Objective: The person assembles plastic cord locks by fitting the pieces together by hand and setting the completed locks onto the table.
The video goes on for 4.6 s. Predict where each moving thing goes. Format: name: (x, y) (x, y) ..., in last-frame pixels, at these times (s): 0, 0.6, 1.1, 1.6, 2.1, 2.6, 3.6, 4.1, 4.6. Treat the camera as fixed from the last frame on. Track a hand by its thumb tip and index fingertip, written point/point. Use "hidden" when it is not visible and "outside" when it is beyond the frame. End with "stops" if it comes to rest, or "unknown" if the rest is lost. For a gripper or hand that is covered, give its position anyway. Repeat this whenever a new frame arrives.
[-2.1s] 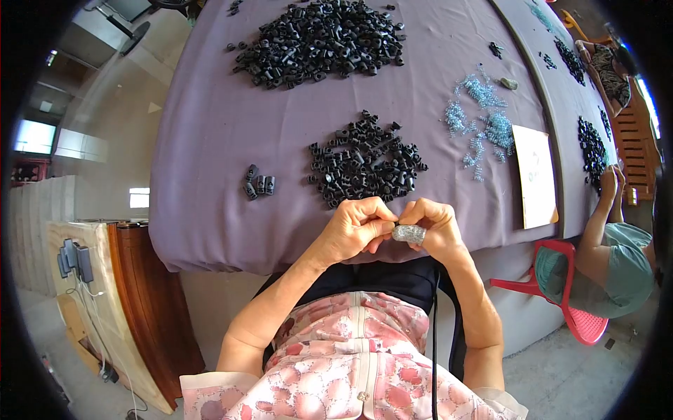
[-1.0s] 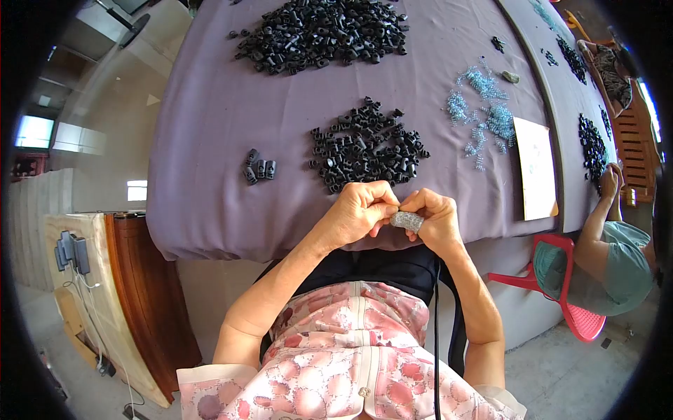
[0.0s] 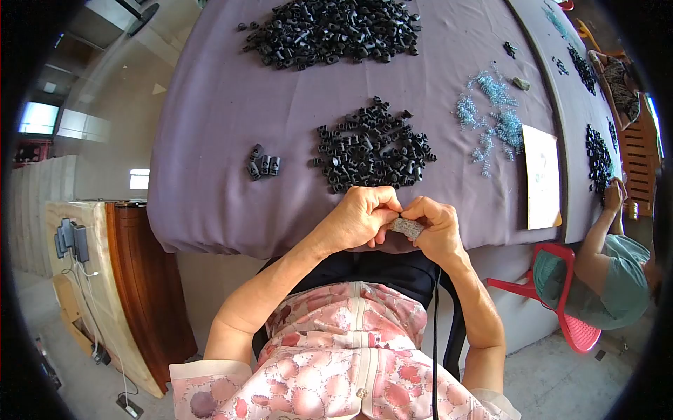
left hand: (396, 211)/(399, 216) (393, 201)/(396, 201) (391, 200)/(395, 196) (394, 205)/(396, 201) (394, 204)/(397, 201) (397, 207)/(397, 207) (396, 213)/(397, 214) (394, 217)/(395, 218) (394, 218)/(397, 220)
right hand: (403, 224)/(406, 218) (399, 216)/(405, 209) (412, 212)/(406, 203) (414, 204)/(410, 213) (414, 205)/(409, 213) (412, 204)/(411, 209) (400, 218)/(412, 219) (398, 221)/(410, 221) (397, 225)/(408, 224)

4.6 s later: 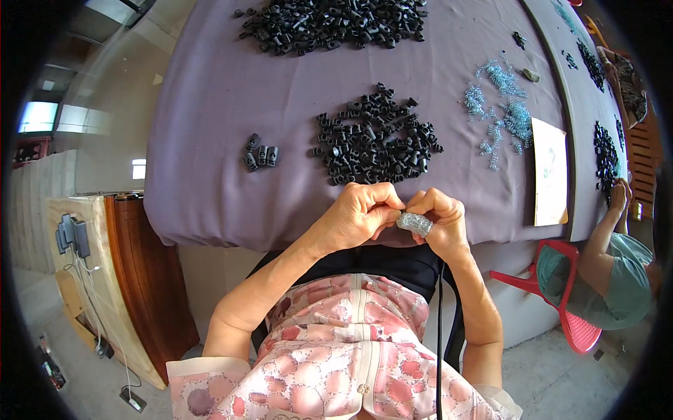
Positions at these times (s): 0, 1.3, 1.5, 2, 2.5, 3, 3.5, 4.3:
black cord lock body: hidden (398, 205) (396, 206) (396, 202) (395, 197) (388, 196) (390, 199) (393, 191)
black cord lock plunger: hidden hidden (404, 207) (412, 201) (417, 197) hidden hidden (447, 162)
left hand: (398, 212)/(400, 215) (398, 208)/(401, 205) (395, 208)/(400, 200) (397, 207)/(402, 195) (394, 200)/(397, 191) (382, 194)/(387, 191) (384, 197)/(388, 193) (388, 192)/(393, 185)
right hand: (400, 220)/(412, 219) (406, 210)/(415, 207) (410, 210)/(414, 206) (418, 208)/(417, 197) (423, 207)/(423, 197) (461, 179)/(461, 165) (448, 158)/(445, 145) (426, 191)/(426, 175)

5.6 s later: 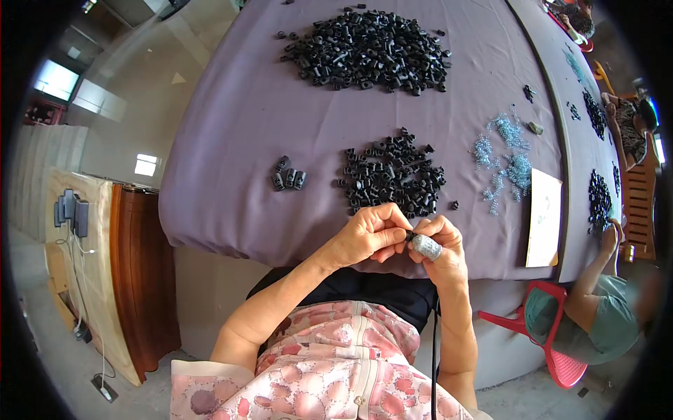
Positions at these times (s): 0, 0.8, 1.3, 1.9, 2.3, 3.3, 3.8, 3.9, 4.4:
black cord lock plunger: (413, 236) (411, 243) (412, 240) (414, 237) (414, 235) hidden hidden (453, 198) (453, 198)
black cord lock plunger: hidden hidden hidden hidden hidden hidden hidden (429, 224) (419, 236)
left hand: (405, 232)/(409, 231) (405, 237)/(406, 239) (406, 243)/(406, 244) (406, 243)/(404, 245) (408, 231)/(409, 230) (406, 220)/(407, 222) (407, 224)/(411, 221) (409, 229)/(413, 225) (409, 231)/(413, 227)
right hand: (421, 239)/(423, 237) (410, 250)/(420, 243) (405, 251)/(414, 248) (402, 253)/(411, 249) (412, 239)/(419, 237) (453, 198)/(448, 178) (459, 216)/(456, 198) (437, 241)/(432, 223) (424, 239)/(423, 235)

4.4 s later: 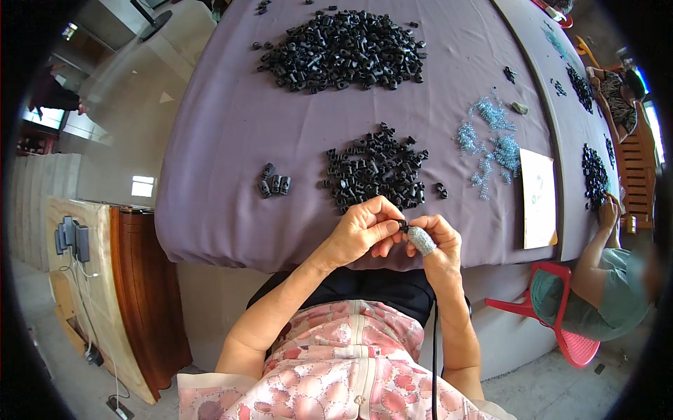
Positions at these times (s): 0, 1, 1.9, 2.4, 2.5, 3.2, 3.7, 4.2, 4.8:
left hand: (396, 224)/(400, 220) (398, 230)/(402, 229) (398, 235)/(398, 239) (398, 240)/(398, 244) (398, 234)/(398, 235) (391, 215)/(396, 218) (396, 220)/(400, 222) (371, 232)/(364, 221) (293, 182)/(287, 176)
right hand: (413, 230)/(411, 227) (407, 237)/(412, 235) (399, 246)/(407, 242) (399, 247)/(406, 242) (399, 244)/(404, 236) (393, 243)/(396, 222) (402, 239)/(402, 224) (383, 255)/(386, 230) (387, 253)/(389, 238)

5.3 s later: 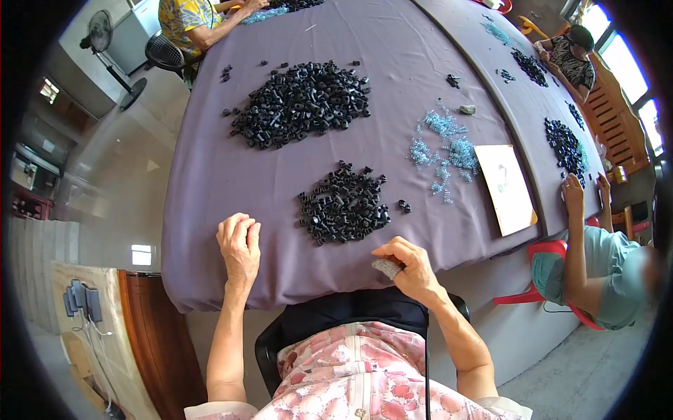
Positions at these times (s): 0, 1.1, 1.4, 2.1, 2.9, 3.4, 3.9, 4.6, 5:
small blue metal spring: hidden hidden hidden hidden hidden hidden (458, 239) (415, 235) (384, 233)
left hand: (255, 225)/(251, 222) (340, 211)/(339, 208) (354, 204)/(352, 199) (383, 243)/(383, 234) (379, 240)/(379, 232) stops
right hand: (379, 265)/(378, 253) (420, 218)/(414, 204) (419, 217)/(412, 203) (420, 218)/(414, 205) (436, 193)/(428, 182) (439, 193)/(433, 183) (480, 224)/(474, 210) (450, 233)/(443, 220) (397, 247)/(386, 229)

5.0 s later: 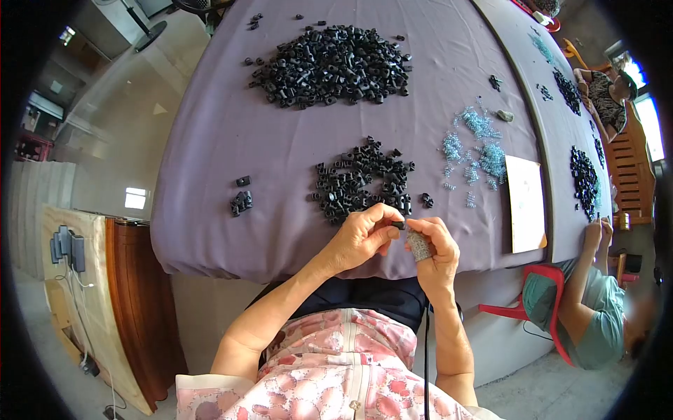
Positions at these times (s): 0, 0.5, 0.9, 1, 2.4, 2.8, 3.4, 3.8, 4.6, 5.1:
black cord lock plunger: (425, 196) (425, 196) (425, 196) (425, 196) (425, 196) (418, 206) (405, 223) (403, 225) (399, 228) hidden
right hand: (416, 245)/(410, 224) (407, 239)/(406, 226) (409, 241)/(406, 231) (413, 242)/(412, 232) (440, 223)/(435, 203) (435, 205)/(427, 187) (411, 226)/(407, 216) (408, 227)/(406, 222) (403, 227)/(405, 226) (397, 235)/(406, 234)

